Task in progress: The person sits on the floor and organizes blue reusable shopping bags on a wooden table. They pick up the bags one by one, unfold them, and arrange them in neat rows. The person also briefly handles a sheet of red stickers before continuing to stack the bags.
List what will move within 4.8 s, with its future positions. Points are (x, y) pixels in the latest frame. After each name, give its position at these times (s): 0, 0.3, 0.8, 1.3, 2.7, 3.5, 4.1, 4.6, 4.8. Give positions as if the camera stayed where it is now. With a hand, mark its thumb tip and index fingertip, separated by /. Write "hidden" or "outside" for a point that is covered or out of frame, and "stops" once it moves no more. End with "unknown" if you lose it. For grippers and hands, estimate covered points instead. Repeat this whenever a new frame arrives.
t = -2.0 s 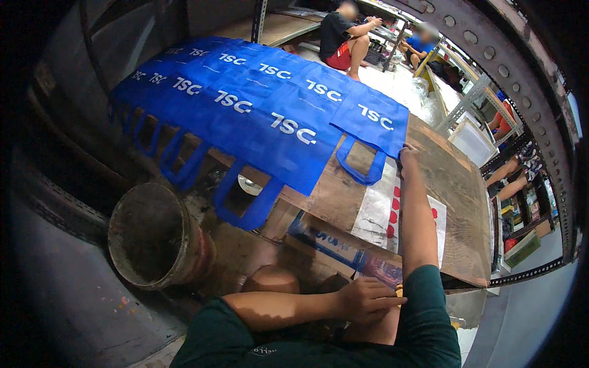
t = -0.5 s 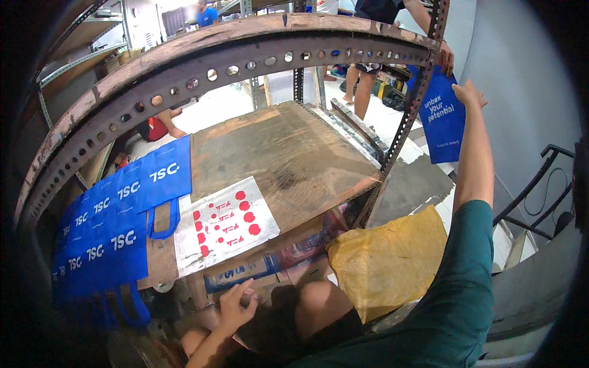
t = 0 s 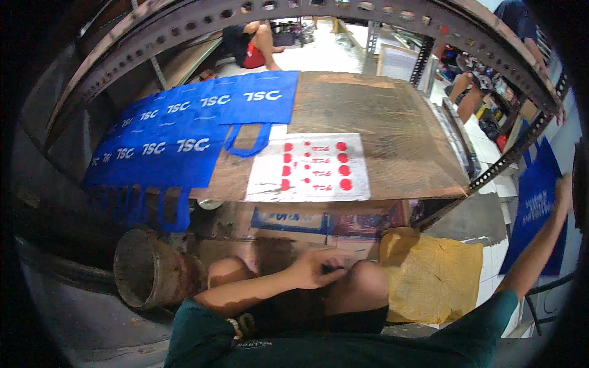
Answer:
blue tote bag with white logo: (536, 207) (509, 219) (376, 250) (260, 115) (239, 155) (244, 149) stops
blue tote bag with white logo: hidden hidden hidden hidden hidden hidden hidden (505, 133) (515, 140)
left hand: (344, 273)/(351, 254) (368, 249)/(393, 286) (265, 234)/(290, 211) (157, 137)/(151, 100) (185, 186)/(182, 181) (263, 321)/(277, 312) (308, 276)/(322, 255) (334, 267)/(342, 244) (333, 265)/(340, 244)

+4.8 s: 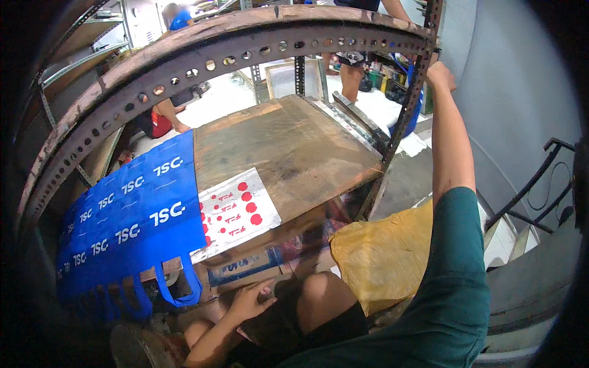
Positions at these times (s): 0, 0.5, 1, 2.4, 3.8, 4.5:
blue tote bag with white logo: (412, 103) (405, 120) (464, 174) (257, 216) (222, 145) (209, 156)
left hand: (275, 301)/(272, 281) (273, 311)/(271, 292) (305, 299)/(330, 299) (207, 248)/(208, 224) (215, 304)/(211, 287) (219, 305)/(213, 290)
right hand: (423, 64)/(436, 70) (422, 70)/(425, 68) (518, 178)/(526, 160) (303, 240)/(302, 223) (248, 145)/(248, 143) (230, 157)/(236, 148)

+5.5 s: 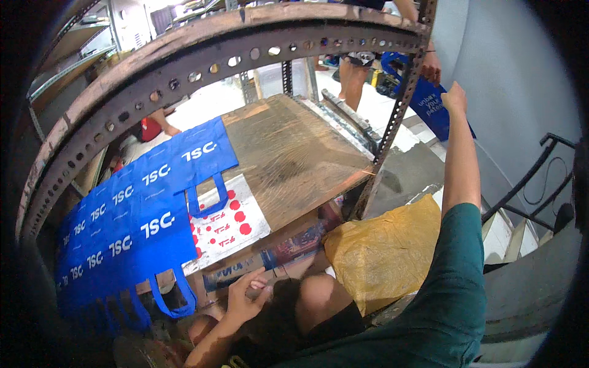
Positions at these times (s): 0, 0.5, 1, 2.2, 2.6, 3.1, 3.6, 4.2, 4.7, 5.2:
blue tote bag with white logo: (433, 108) (441, 152) (387, 310) (183, 199) (205, 230) (196, 231) (195, 227) (193, 231) (208, 220) (213, 212)
left hand: (270, 289)/(264, 270) (279, 310)/(278, 290) (287, 299)/(342, 315) (126, 242)/(118, 209) (173, 273)/(160, 258) (189, 299)/(157, 280) (180, 289)/(156, 272) (192, 302)/(172, 279) (193, 302)/(177, 279) (196, 306)/(166, 278)
right hand: (448, 93)/(454, 85) (464, 112)/(472, 110) (494, 269)/(505, 231) (231, 169)/(226, 154) (246, 226)/(242, 220) (238, 224)/(234, 213) (236, 221)/(232, 210) (231, 226)/(229, 215) (235, 223)/(232, 213) (289, 197)/(295, 181)

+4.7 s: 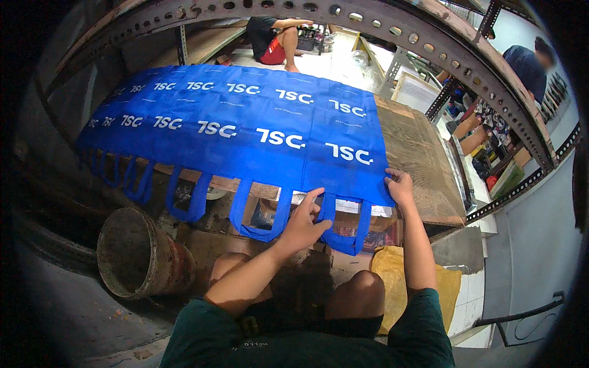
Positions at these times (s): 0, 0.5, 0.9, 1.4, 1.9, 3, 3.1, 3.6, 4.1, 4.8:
blue tote bag with white logo: hidden (528, 176) (511, 192) (525, 238) (513, 286) (445, 206) (450, 194) (453, 116) (416, 123) (390, 121)
left hand: (328, 222)/(322, 191) (348, 228)/(338, 183) (392, 233)/(390, 192) (398, 251)/(407, 209) (430, 254)/(428, 247) (433, 188)/(431, 171) (442, 167)/(439, 150) (437, 99)/(428, 82) (423, 169)/(411, 131) (370, 266)/(373, 231)
right hand: (387, 179)/(387, 170) (465, 189)/(472, 182) (520, 190)/(529, 190) (543, 225)/(545, 230) (559, 255)/(562, 241) (446, 254)/(450, 243) (456, 238)/(458, 226) (483, 145)/(483, 133) (443, 145)/(440, 145) (418, 137)/(414, 143)

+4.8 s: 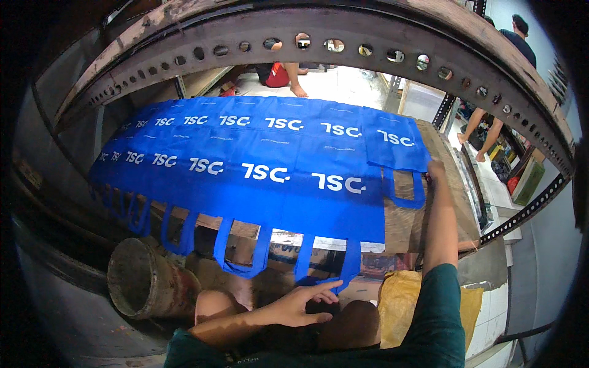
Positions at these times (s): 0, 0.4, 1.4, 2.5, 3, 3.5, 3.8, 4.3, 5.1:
blue tote bag with white logo: hidden hidden hidden hidden (566, 210) (534, 221) (547, 288) (504, 356) (459, 181)
right hand: (426, 158)/(422, 164) (436, 161)/(432, 162) (446, 186)/(453, 176) (487, 252)/(500, 249) unknown

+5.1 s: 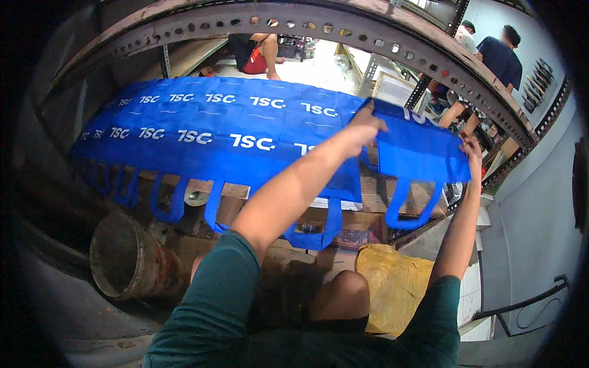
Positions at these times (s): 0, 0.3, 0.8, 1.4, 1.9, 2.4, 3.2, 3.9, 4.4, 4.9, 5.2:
blue tote bag with white logo: (417, 143) (411, 151) (385, 171) (381, 167) (378, 168) stops
left hand: (390, 131)/(379, 105) (390, 147)/(372, 116) (375, 215)/(368, 175) (340, 277)/(348, 248) (330, 280)/(339, 251) (338, 274)/(347, 248) (344, 274)/(352, 251) (322, 287)/(333, 265) (305, 302)/(312, 287) (322, 288)/(334, 272) (341, 281)/(347, 267)
right hand: (465, 144)/(466, 142) (451, 164)/(453, 162) (420, 189)/(417, 178) (414, 184)/(411, 175) (408, 187)/(406, 177) (410, 181)/(412, 172) (408, 181)/(410, 174) (428, 193)/(428, 189) (425, 201)/(426, 197) (445, 200)/(448, 196) (498, 204)/(502, 205)

